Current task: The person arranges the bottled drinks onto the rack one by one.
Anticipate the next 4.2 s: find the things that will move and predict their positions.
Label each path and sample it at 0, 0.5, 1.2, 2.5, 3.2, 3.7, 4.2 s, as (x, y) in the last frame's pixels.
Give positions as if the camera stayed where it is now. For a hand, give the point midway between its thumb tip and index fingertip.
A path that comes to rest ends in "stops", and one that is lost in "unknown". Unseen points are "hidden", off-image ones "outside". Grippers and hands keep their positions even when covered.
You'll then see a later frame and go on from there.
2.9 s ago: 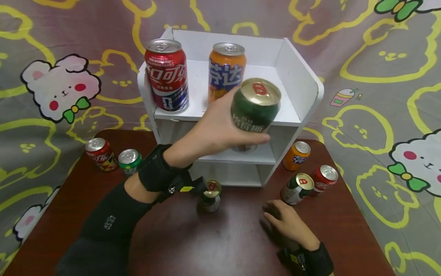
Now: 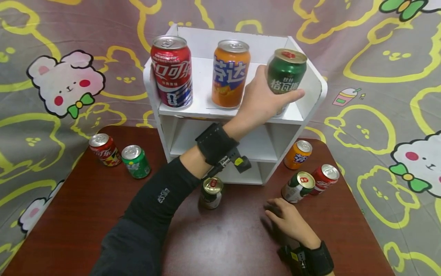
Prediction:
left hand: (288, 80) (283, 84) (284, 83) (285, 82) (274, 92) (258, 133) (209, 170)

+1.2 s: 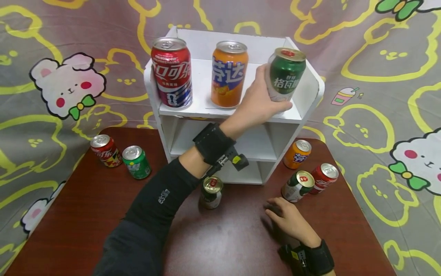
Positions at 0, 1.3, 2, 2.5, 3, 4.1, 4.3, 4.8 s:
left hand: (282, 83) (283, 81) (271, 92) (257, 132) (209, 169) (175, 174) stops
right hand: (266, 207) (266, 207) (265, 208) (265, 209) (273, 207) (303, 190) (302, 186) (298, 181)

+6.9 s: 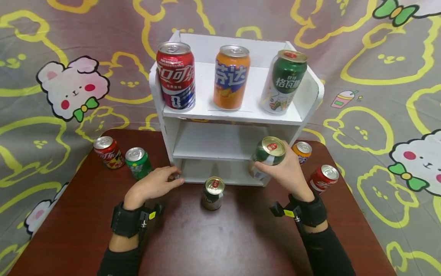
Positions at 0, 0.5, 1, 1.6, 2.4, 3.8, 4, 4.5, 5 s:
green and gold kvass can: (267, 157) (259, 147) (254, 142) (251, 139) (241, 138) (233, 139) (231, 138) (224, 137) (220, 136)
right hand: (263, 153) (256, 142) (253, 132) (251, 135) (237, 138) (230, 134) (227, 134) (223, 133) (218, 132)

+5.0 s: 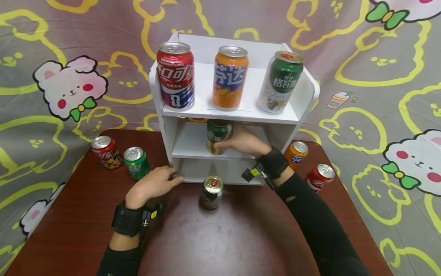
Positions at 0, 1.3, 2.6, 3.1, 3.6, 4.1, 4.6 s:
green and gold kvass can: (218, 136) (208, 135) (194, 134) (187, 134) stops
right hand: (216, 131) (202, 128) (188, 131) (181, 130) (178, 131) (194, 134) (213, 163)

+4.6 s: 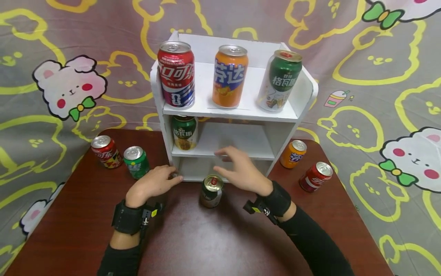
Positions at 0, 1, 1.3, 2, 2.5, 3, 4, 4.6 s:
green and gold kvass can: (212, 191) (212, 189) (212, 189) (213, 190) (215, 183) (222, 169) (228, 144) (226, 138)
right hand: (213, 162) (209, 188) (207, 191) (207, 192) (209, 183) (216, 167) (224, 138) (223, 128)

